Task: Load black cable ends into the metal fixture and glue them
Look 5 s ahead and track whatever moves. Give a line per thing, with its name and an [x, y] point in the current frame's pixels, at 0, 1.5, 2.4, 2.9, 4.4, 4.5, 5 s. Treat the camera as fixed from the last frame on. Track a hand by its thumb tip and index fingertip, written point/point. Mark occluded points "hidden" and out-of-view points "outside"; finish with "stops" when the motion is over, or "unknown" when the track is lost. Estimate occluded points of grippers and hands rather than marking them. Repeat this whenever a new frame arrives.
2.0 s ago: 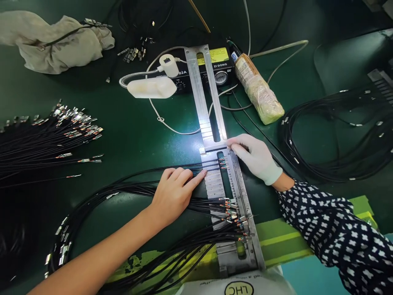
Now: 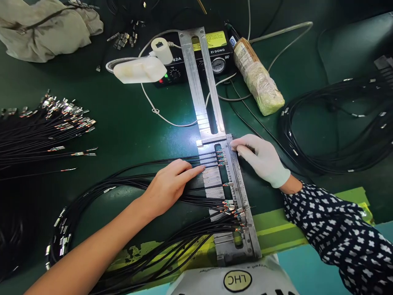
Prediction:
black cable with metal terminals: [193, 189] [181, 176] [181, 175] [181, 177] [187, 170] stops
left hand: [185, 174]/[203, 167] [182, 182]/[203, 173] [195, 185]/[207, 175] [206, 194]/[217, 180] [199, 185]/[209, 179] [195, 185]/[207, 178] [199, 202]/[209, 196]
right hand: [238, 147]/[231, 145] [238, 147]/[230, 146] [238, 147]/[230, 146] [241, 151]/[232, 149] [243, 157]/[235, 155] stops

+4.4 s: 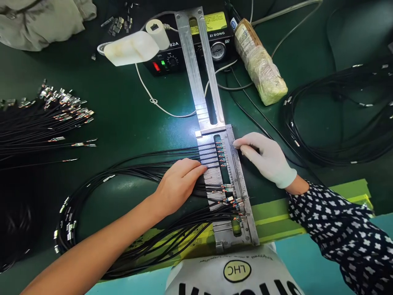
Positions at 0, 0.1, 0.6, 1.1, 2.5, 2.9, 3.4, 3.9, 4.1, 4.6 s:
black cable with metal terminals: hidden hidden [182, 186] [188, 175] [188, 171] hidden hidden hidden hidden hidden
black cable with metal terminals: hidden hidden hidden hidden hidden hidden hidden [185, 187] [187, 186] [192, 183]
left hand: [197, 175]/[208, 170] [193, 176]/[206, 169] [198, 192]/[208, 186] [199, 179]/[210, 172] [197, 184]/[210, 177] [198, 185]/[211, 178] [192, 188]/[208, 178] [193, 192]/[208, 186] [200, 192]/[215, 185] [202, 190]/[217, 182]

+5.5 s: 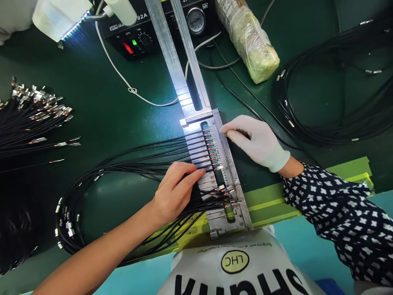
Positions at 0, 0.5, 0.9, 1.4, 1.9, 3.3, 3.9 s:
slotted metal fixture: [204, 125] [204, 125] [204, 125] [204, 125] [204, 126] [196, 115] [196, 115]
black cable with metal terminals: hidden hidden hidden hidden hidden [164, 178] [162, 169]
left hand: [192, 179]/[205, 172] [193, 182]/[204, 174] [191, 184]/[203, 174] [206, 178]/[216, 169] [184, 138]/[182, 128] [174, 188]/[177, 183] [181, 171]/[194, 163]
right hand: [231, 132]/[221, 132] [231, 133]/[220, 133] [230, 132]/[220, 132] [232, 133]/[223, 131] [221, 151]/[218, 134] [225, 179]/[214, 174] [229, 129]/[221, 125]

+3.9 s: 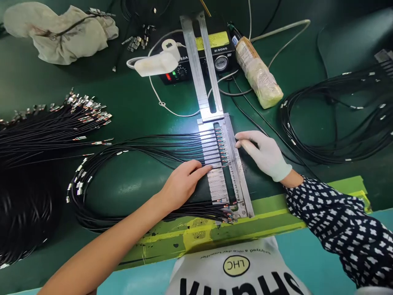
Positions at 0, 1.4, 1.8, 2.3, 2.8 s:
black cable with metal terminals: [184, 170] [179, 163] hidden hidden hidden
left hand: [200, 173]/[211, 167] [165, 175]/[171, 169] [130, 164]/[141, 159] [80, 147]/[92, 144] [71, 147]/[75, 148]

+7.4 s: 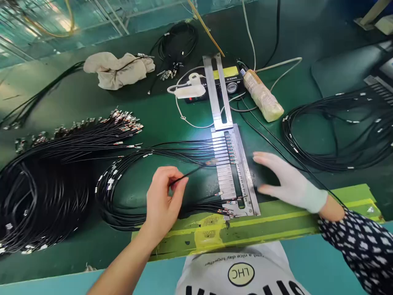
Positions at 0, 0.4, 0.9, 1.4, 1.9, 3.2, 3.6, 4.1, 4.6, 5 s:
black cable with metal terminals: [172, 183] [182, 177] [184, 172] [185, 172] [186, 177] stops
left hand: [185, 180]/[182, 179] [205, 175]/[216, 168] [203, 169]/[217, 165] [205, 169]/[217, 166] [205, 172]/[219, 167] [216, 176]/[225, 171] [215, 174]/[225, 169] [219, 173]/[226, 168] [214, 175]/[224, 169] [215, 194]/[221, 185]
right hand: [258, 187]/[255, 159] [255, 155]/[250, 143] [254, 154]/[249, 143] [253, 153]/[248, 144] [254, 153]/[249, 145] [255, 154]/[249, 147] [255, 154]/[249, 146] [255, 153]/[249, 146] [254, 154]/[248, 146] [254, 157]/[248, 150]

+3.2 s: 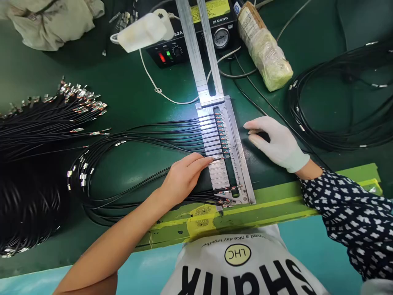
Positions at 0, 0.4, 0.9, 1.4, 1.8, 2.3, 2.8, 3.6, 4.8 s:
black cable with metal terminals: hidden hidden hidden hidden hidden [179, 190] [182, 177] [184, 171] [185, 175]
left hand: [205, 166]/[215, 160] [204, 164]/[215, 158] [208, 163]/[216, 157] [203, 165]/[214, 158] [205, 188]/[211, 176] [198, 189]/[199, 188] [200, 177]/[201, 175] [208, 170]/[215, 165] [205, 175]/[217, 167]

